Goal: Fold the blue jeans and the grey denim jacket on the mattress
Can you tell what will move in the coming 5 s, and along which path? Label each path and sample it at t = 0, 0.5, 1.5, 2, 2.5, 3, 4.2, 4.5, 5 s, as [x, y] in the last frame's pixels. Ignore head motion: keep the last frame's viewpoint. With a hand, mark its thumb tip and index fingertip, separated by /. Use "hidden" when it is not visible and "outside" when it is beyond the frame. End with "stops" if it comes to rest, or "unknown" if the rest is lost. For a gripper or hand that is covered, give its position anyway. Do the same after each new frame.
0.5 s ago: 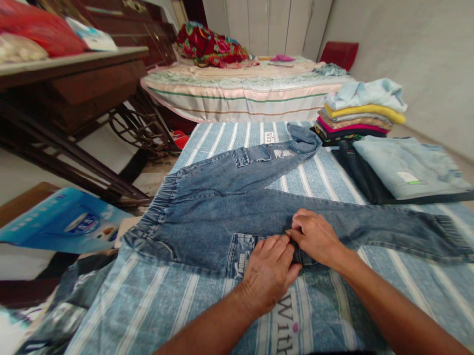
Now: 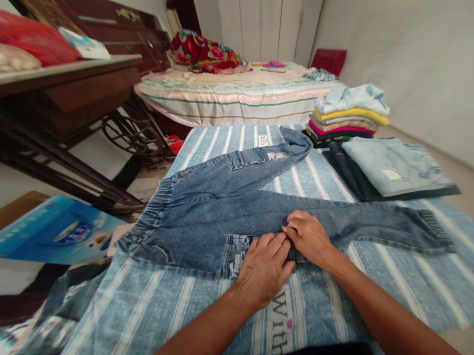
left hand: [292, 263]/[292, 244] [286, 255]/[291, 237] [290, 258]/[294, 239] [295, 264]/[295, 242] [299, 265]/[295, 243] [301, 269]/[294, 247] [301, 272]/[293, 246] [298, 267]/[292, 247] [295, 277]/[291, 247]
right hand: [286, 226]/[289, 235] [402, 222]/[402, 222] [437, 223]/[443, 220] [303, 199]/[301, 200] [268, 196]/[272, 196] [268, 195]/[272, 195] [300, 260]/[288, 242] [295, 262]/[285, 245] [292, 259]/[284, 244]

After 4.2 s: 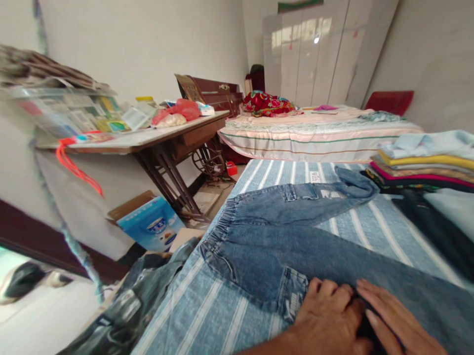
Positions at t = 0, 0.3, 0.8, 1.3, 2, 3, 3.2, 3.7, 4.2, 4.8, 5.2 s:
left hand: [379, 345]/[364, 303] [373, 336]/[362, 305] [369, 348]/[361, 304] [285, 261]/[288, 252] [266, 261]/[264, 241] [237, 294]/[244, 271] [236, 287]/[243, 269] [218, 272]/[236, 262] [212, 262]/[229, 250] [209, 259]/[227, 247] [200, 270]/[221, 259]
right hand: [376, 326]/[359, 295] [368, 326]/[354, 297] [363, 321]/[352, 295] [357, 322]/[346, 299] [359, 321]/[347, 302] [356, 330]/[348, 314] [356, 346]/[355, 326] [362, 343]/[354, 325] [371, 343]/[351, 321] [382, 336]/[351, 314] outside/[356, 341]

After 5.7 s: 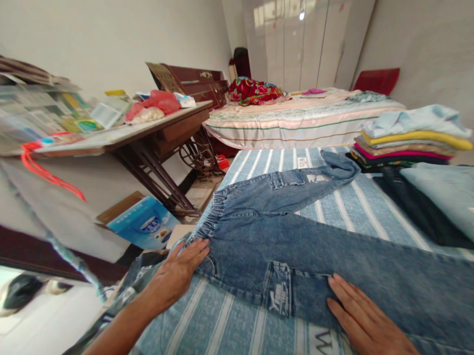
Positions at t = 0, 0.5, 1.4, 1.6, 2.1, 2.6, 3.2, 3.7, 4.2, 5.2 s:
left hand: [185, 268]/[209, 253] [274, 251]/[276, 231] [286, 242]/[293, 231] [286, 236]/[292, 228] [328, 271]/[324, 248] [335, 278]/[340, 262] [324, 276]/[333, 256] [322, 273]/[332, 255] [324, 267]/[333, 254] [324, 267]/[332, 253]
right hand: [352, 325]/[328, 305] [350, 321]/[327, 304] [349, 319]/[325, 302] [350, 319]/[325, 300] [349, 315]/[326, 300] [349, 317]/[325, 300] [344, 324]/[325, 299] [341, 333]/[324, 294] [348, 315]/[331, 289] [342, 304]/[338, 272]

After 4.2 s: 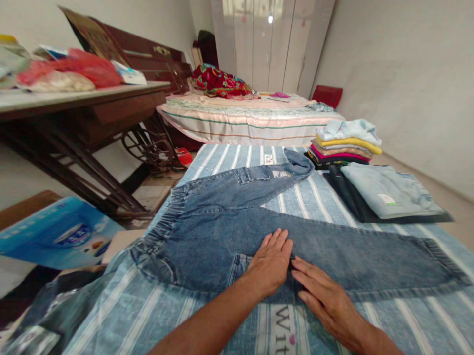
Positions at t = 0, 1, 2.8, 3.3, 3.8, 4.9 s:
left hand: [285, 257]/[293, 244] [285, 257]/[292, 243] [304, 284]/[301, 277] [308, 291]/[298, 281] [309, 291]/[298, 282] [248, 232]/[252, 226]
right hand: [303, 295]/[291, 275] [299, 287]/[296, 259] unknown

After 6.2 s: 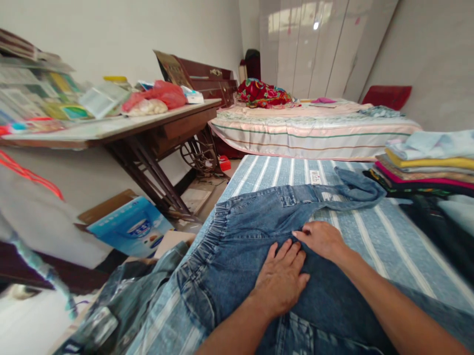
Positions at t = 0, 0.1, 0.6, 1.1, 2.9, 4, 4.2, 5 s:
left hand: [311, 276]/[308, 253] [311, 276]/[308, 254] [311, 278]/[308, 252] [310, 280]/[305, 251] [273, 243]/[282, 238] [223, 226]/[216, 227] [215, 225]/[209, 226] [211, 254]/[207, 231]
right hand: [296, 229]/[304, 238] [294, 231]/[302, 241] [292, 229]/[291, 233] [310, 267]/[297, 256] [299, 276]/[289, 258] stops

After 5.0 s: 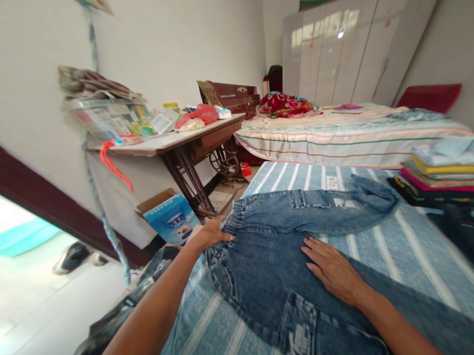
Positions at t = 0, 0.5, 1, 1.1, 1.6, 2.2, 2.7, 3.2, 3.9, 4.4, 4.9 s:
left hand: [233, 238]/[230, 220] [264, 245]/[265, 245] [264, 251]/[268, 242] [264, 251]/[268, 242] [265, 251]/[269, 242] [265, 252]/[269, 244] [264, 253]/[268, 245] [265, 257]/[268, 247] [265, 255]/[270, 244] [265, 254]/[269, 244] [266, 259]/[268, 247]

